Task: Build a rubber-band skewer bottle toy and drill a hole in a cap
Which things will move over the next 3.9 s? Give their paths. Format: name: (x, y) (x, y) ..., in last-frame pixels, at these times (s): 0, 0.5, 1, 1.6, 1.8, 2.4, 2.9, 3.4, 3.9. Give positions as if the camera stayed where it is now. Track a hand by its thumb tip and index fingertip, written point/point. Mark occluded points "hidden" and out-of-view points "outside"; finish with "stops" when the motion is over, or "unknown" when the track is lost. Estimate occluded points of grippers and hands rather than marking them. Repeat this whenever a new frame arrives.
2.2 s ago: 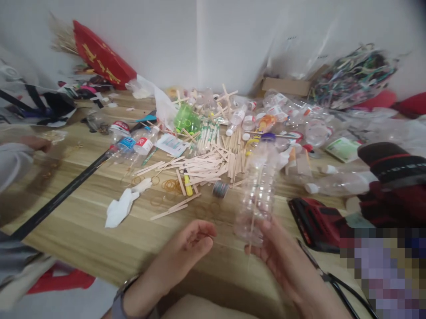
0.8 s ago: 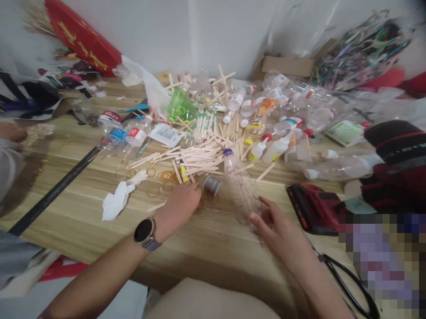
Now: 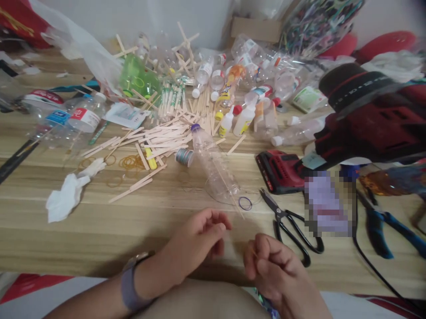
clear plastic bottle with purple cap and skewer: (215, 167) (215, 163) (207, 165) (196, 168) (196, 168) (198, 169) (198, 170) (196, 172) (196, 175)
yellow rubber band: hidden (250, 224) (225, 217) (206, 222) (206, 223) (202, 218) (208, 220) (205, 217) (207, 226)
left hand: (225, 225)/(229, 226) (238, 209)/(242, 214) (228, 214)/(230, 217) (206, 228)/(208, 233) (200, 230)/(203, 237) (191, 217)/(191, 224) (197, 228)/(205, 224) (191, 222)/(203, 219) (209, 226)/(196, 251)
right hand: (255, 254)/(263, 270) (253, 227)/(243, 220) (221, 215)/(222, 231) (202, 218)/(207, 232) (203, 217)/(208, 233) (209, 219)/(207, 229) (211, 221)/(208, 234) (210, 225)/(208, 234) (211, 229)/(209, 242)

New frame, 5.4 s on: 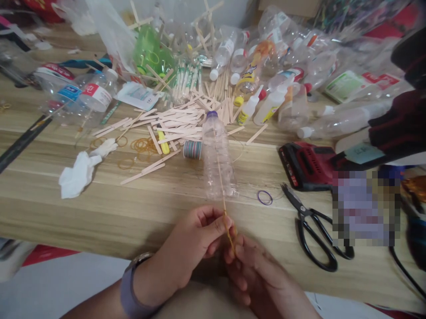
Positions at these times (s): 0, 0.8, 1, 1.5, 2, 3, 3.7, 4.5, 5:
yellow rubber band: (230, 236) (225, 228) (228, 227) (223, 219) (217, 213) (222, 215) (224, 216) (230, 217) (236, 244)
left hand: (238, 215)/(229, 232) (229, 218)/(218, 233) (227, 217)/(222, 234) (221, 226)/(226, 245) (204, 228)/(211, 226) (233, 217)/(226, 233) (235, 220)/(226, 232) (234, 222)/(223, 237) (233, 227)/(224, 242)
right hand: (237, 240)/(230, 257) (228, 238)/(231, 254) (217, 241)/(209, 237) (213, 213)/(213, 225) (218, 210)/(220, 228) (223, 221)/(220, 241) (223, 225)/(225, 230) (257, 211)/(265, 237) (225, 254)/(231, 266)

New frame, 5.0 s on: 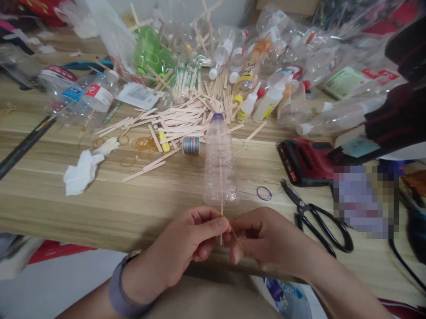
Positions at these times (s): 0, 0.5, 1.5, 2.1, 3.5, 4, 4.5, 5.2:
clear plastic bottle with purple cap and skewer: (220, 159) (220, 156) (220, 157) (219, 156) (221, 154) (222, 156) (231, 158) (223, 150)
yellow rubber band: (235, 236) (226, 212) (223, 207) (226, 211) (236, 208) (235, 227) (227, 214) (228, 209)
left hand: (231, 219)/(223, 234) (225, 219)/(233, 233) (207, 209)/(213, 223) (232, 214)/(225, 227) (241, 211)/(232, 222) (237, 217)/(230, 231) (231, 214)/(227, 224) (210, 211)/(218, 213)
right hand: (224, 246)/(230, 257) (218, 212)/(215, 222) (224, 205)/(226, 225) (227, 215)/(225, 232) (260, 211)/(262, 222) (227, 242)/(239, 262) (209, 228)/(214, 237) (223, 214)/(226, 234)

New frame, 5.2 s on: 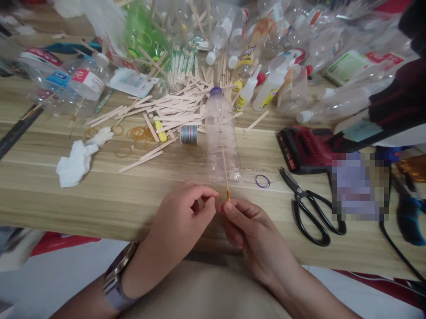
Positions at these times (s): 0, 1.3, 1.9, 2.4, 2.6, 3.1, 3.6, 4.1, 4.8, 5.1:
clear plastic bottle with purple cap and skewer: (222, 136) (228, 146) (229, 144) (229, 146) (233, 147) (233, 144) (235, 149) (235, 149) (234, 143) (242, 133)
yellow rubber band: (227, 196) (224, 199) (230, 204) (229, 198) (230, 210) (225, 207) stops
left hand: (209, 198)/(217, 200) (234, 205)/(225, 220) (244, 200)/(232, 214) (234, 202)/(223, 214) (235, 206)/(223, 217) (232, 204)/(221, 215) (225, 203)/(224, 210) (212, 214)/(216, 224) (217, 200)/(207, 212) (205, 201)/(206, 207)
right hand: (223, 200)/(225, 220) (227, 211)/(221, 222) (228, 218)/(233, 228) (249, 203)/(249, 211) (233, 207)/(244, 235) (212, 222)/(221, 239) (219, 207)/(221, 231) (220, 207)/(227, 227) (221, 214)/(223, 225) (223, 210)/(225, 225)

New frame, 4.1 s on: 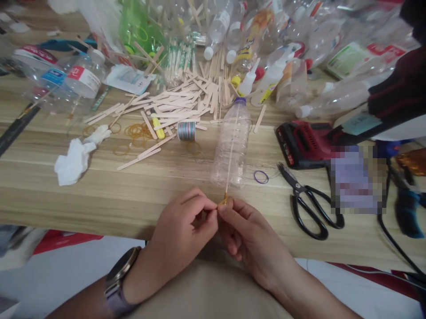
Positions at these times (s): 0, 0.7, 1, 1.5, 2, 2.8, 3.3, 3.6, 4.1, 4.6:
clear plastic bottle with purple cap and skewer: (233, 144) (232, 138) (239, 127) (218, 143) (221, 139) (224, 136) (223, 141) (220, 141) (219, 141) (223, 140)
yellow rubber band: (224, 200) (222, 199) (224, 199) (215, 202) (218, 200) (221, 199) (223, 193) (222, 190) (218, 199) (217, 194)
left hand: (210, 209)/(215, 219) (215, 196)/(205, 208) (203, 197)/(204, 203) (203, 202)/(193, 220) (227, 204)/(217, 216) (234, 196)/(224, 208) (228, 199)/(220, 208) (226, 191)/(216, 203) (222, 193)/(212, 202) (224, 195)/(216, 206)
right hand: (217, 202)/(225, 222) (218, 209)/(221, 220) (221, 205)/(223, 220) (212, 208)/(214, 225) (213, 208)/(211, 229) (219, 210)/(224, 225) (227, 188)/(234, 208) (232, 188)/(239, 204) (220, 211)/(228, 233) (207, 218)/(221, 230)

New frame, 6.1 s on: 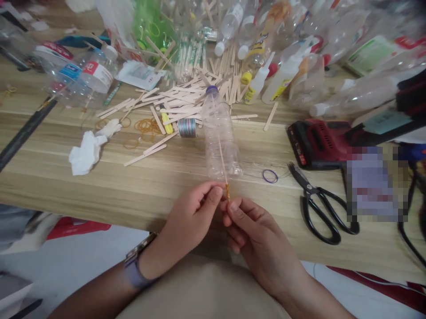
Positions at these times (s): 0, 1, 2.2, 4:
clear plastic bottle with purple cap and skewer: (220, 135) (237, 130) (253, 143) (197, 137)
yellow rubber band: (227, 192) (241, 199) (246, 201) hidden
left hand: (224, 188)/(229, 195) (245, 189)/(249, 206) (248, 197)/(241, 222) (172, 72)/(209, 93)
right hand: (227, 201)/(226, 216) (240, 204)/(234, 218) (240, 211)/(234, 229) (213, 194)/(212, 209)

